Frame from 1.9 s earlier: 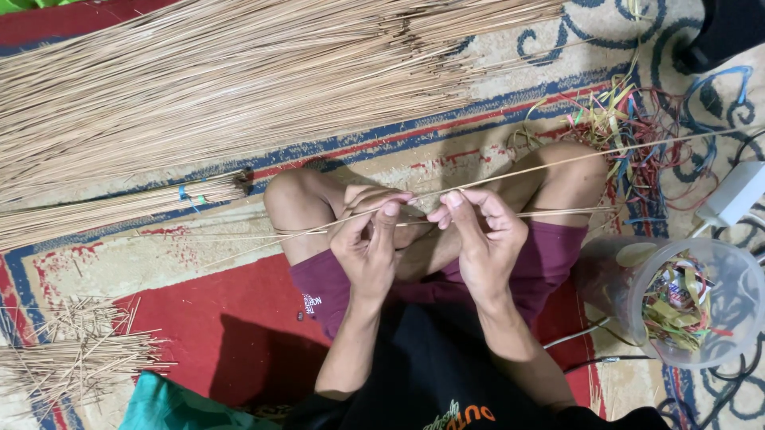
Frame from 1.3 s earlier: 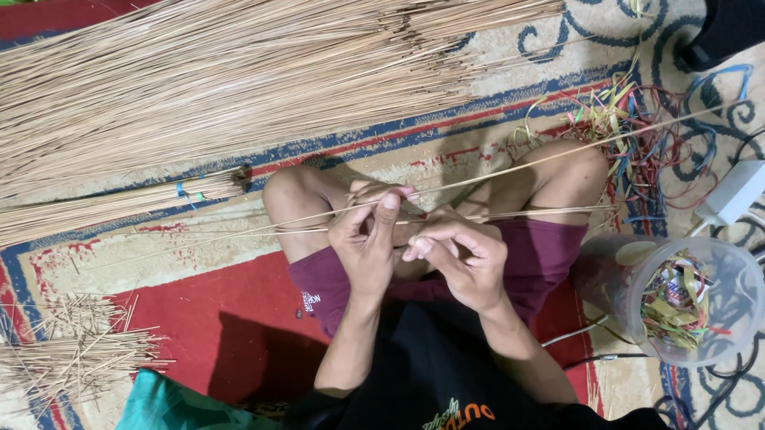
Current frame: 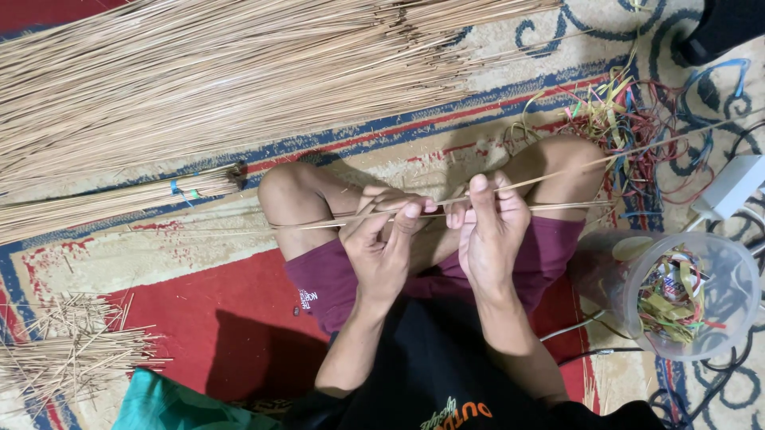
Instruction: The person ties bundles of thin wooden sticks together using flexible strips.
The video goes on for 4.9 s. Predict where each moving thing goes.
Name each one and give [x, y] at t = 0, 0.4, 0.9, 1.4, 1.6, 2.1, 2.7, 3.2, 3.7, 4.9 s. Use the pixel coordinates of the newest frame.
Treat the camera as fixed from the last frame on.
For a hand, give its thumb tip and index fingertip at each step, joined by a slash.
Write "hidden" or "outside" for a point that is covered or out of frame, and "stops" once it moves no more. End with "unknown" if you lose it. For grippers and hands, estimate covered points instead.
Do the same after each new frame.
long thin wooden stick: [428, 204] [428, 194] [422, 200] [412, 201] [402, 188] [404, 192] [423, 188] [429, 188] [440, 181] [451, 194]
left hand: [417, 199]/[428, 206] [380, 186]/[397, 191] [391, 190]/[405, 199] [384, 195]/[402, 200] [349, 181]/[369, 189] [346, 182]/[365, 189] [337, 180]/[359, 186] [339, 178]/[358, 188] [395, 225]/[387, 228] [290, 172]/[295, 169]
right hand: [482, 177]/[469, 193] [504, 196]/[476, 189] [457, 199]/[447, 196] [466, 209]/[461, 228] [513, 198]/[510, 225] [435, 203]/[434, 182] [444, 187]/[434, 215] [448, 186]/[436, 181] [463, 183]/[458, 178] [480, 193]/[477, 186]

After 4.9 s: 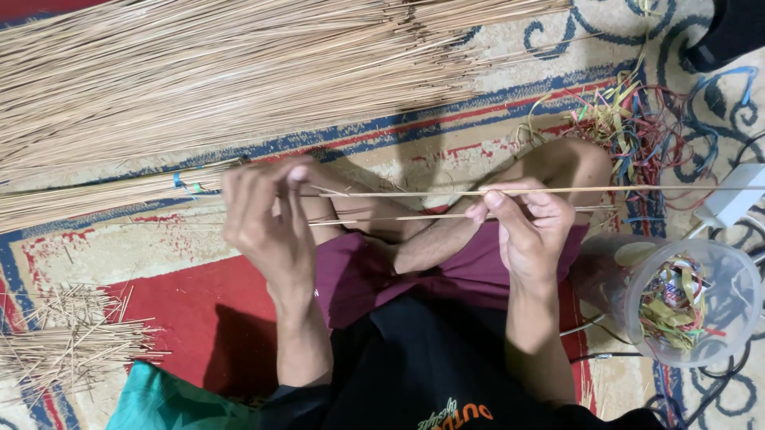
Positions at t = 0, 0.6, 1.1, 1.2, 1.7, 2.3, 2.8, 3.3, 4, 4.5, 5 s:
long thin wooden stick: [460, 193] [455, 184] [460, 188] [459, 187] [487, 175] [488, 172] [496, 172] [495, 168] [513, 165] [492, 170] [511, 164]
left hand: [298, 167]/[304, 164] [393, 192]/[375, 159] [283, 176]/[304, 189] [296, 197]/[308, 208] [275, 184]/[269, 192] [363, 189]/[353, 178] [240, 158]/[246, 178] [325, 177]/[331, 162] [218, 165]/[249, 183] [326, 172]/[344, 168] [315, 166]/[291, 178]
right hand: [488, 194]/[485, 186] [491, 186]/[488, 182] [490, 190]/[488, 183] [491, 189]/[487, 184] [541, 172]/[536, 167] [535, 170]/[532, 167] [556, 167]/[552, 167] [544, 173]/[544, 164] [565, 171]/[563, 170] [550, 170]/[549, 169] [563, 169]/[561, 168]

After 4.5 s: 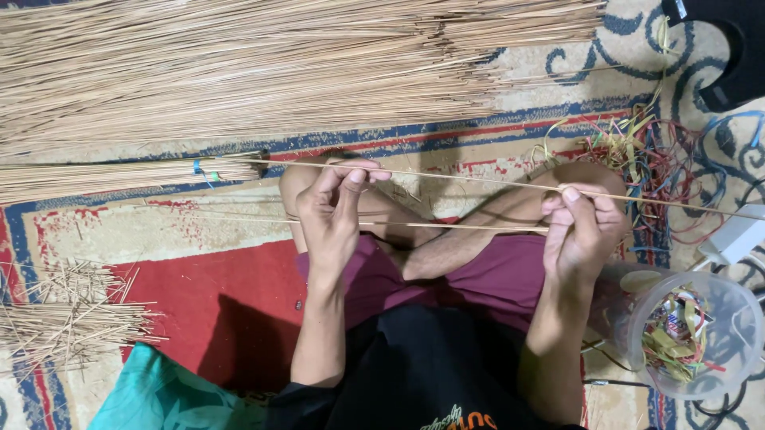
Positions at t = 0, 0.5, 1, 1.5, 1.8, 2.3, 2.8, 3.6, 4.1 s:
long thin wooden stick: [516, 184] [530, 181] [520, 181] [492, 194] [466, 193] [458, 205] [456, 206] [449, 212] [451, 210]
left hand: [360, 170]/[376, 168] [348, 163]/[323, 173] [323, 163]/[346, 157] [422, 181]/[431, 184] [380, 181]/[397, 184] [433, 200]/[428, 193] [414, 201]/[409, 195] [450, 211]/[443, 206] [443, 206]/[439, 202]
right hand: [569, 190]/[569, 189] [581, 191]/[579, 189] [569, 187]/[568, 184] [508, 197]/[505, 191] [475, 210]/[467, 221] [492, 205]/[484, 202] [483, 212]/[478, 197] [490, 214]/[487, 208] [493, 218]/[481, 204]

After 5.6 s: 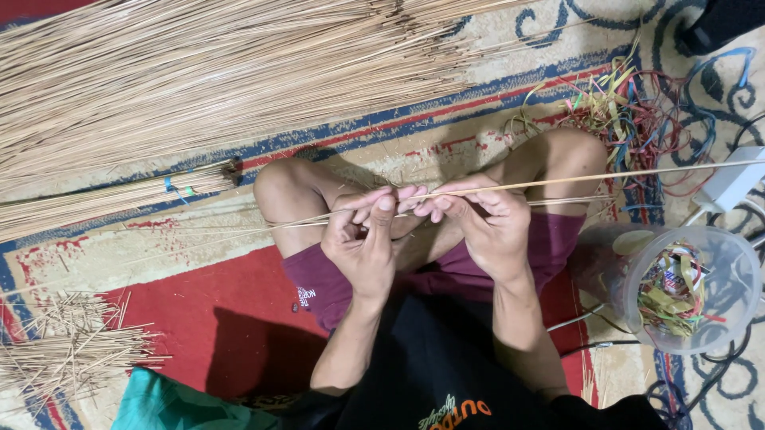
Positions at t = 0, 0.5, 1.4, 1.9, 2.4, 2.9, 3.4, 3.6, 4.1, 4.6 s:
long thin wooden stick: [416, 198] [402, 190] [401, 181] [405, 172] [402, 187] [408, 173] [406, 192] stops
left hand: [386, 195]/[385, 191] [375, 191]/[379, 188] [390, 187]/[397, 184] [346, 157]/[340, 156] [425, 187]/[432, 194] [334, 173]/[352, 177] [420, 188]/[426, 183] [420, 196]/[418, 186] [425, 194]/[411, 186] [426, 190]/[413, 184]
right hand: [435, 199]/[433, 195] [421, 220]/[416, 228] [516, 165]/[493, 170] [543, 163]/[522, 169] [513, 179]/[494, 181] [538, 171]/[518, 176] [500, 176]/[487, 183] [489, 183]/[480, 187] [457, 195]/[463, 183] [461, 190]/[456, 183]

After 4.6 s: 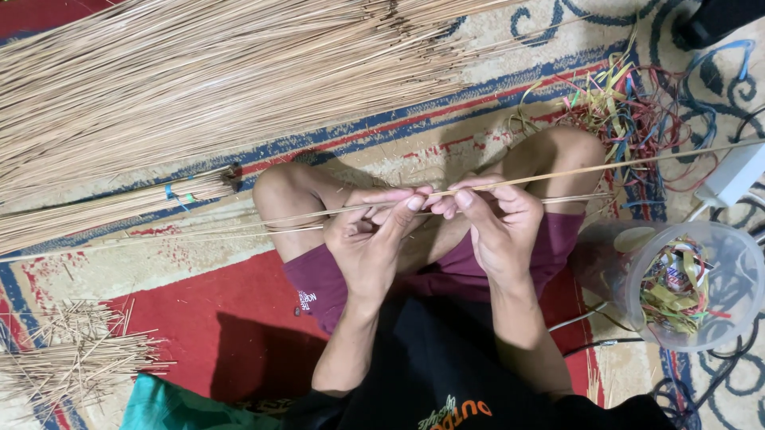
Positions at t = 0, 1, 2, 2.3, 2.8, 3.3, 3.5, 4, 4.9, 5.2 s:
long thin wooden stick: [406, 199] [406, 207] [409, 203] [408, 200] [408, 189] [405, 178] [404, 187] [409, 198] [409, 188] [411, 191]
left hand: [421, 194]/[408, 188] [425, 204]/[413, 200] [426, 201]/[413, 195] [443, 203]/[419, 190] [415, 203]/[394, 191] [383, 181]/[379, 150] [448, 196]/[445, 168] [459, 198]/[460, 203] [412, 189]/[397, 148] [436, 190]/[436, 196]
right hand: [457, 193]/[451, 185] [459, 202]/[453, 192] [496, 184]/[481, 190] [479, 198]/[462, 199] [505, 186]/[486, 187] [523, 172]/[504, 174] [503, 182]/[485, 181] [498, 182]/[480, 181] [511, 183]/[490, 181] [506, 179]/[487, 180]

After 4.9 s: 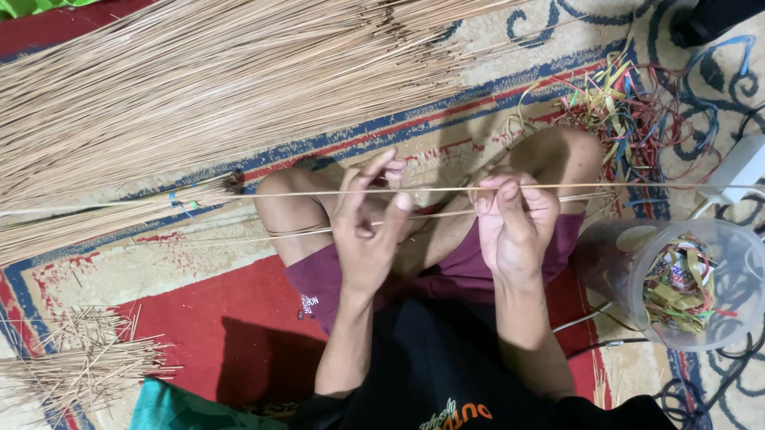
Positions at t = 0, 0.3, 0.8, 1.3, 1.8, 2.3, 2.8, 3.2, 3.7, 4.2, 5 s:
left hand: [407, 191]/[391, 150] [431, 191]/[431, 197] [446, 197]/[439, 184] [377, 181]/[383, 188] [418, 188]/[425, 184] [415, 188]/[402, 179] [425, 192]/[410, 184] [433, 200]/[425, 193] [425, 196]/[412, 190] [449, 204]/[433, 187] [425, 194]/[429, 202]
right hand: [507, 183]/[486, 181] [502, 179]/[484, 181] [495, 179]/[477, 181] [498, 175]/[484, 176] [478, 176]/[463, 179] [478, 180]/[474, 178] [461, 199]/[459, 172] [455, 193]/[459, 186] [455, 194]/[459, 187] [481, 190]/[468, 188] [464, 190]/[450, 185]

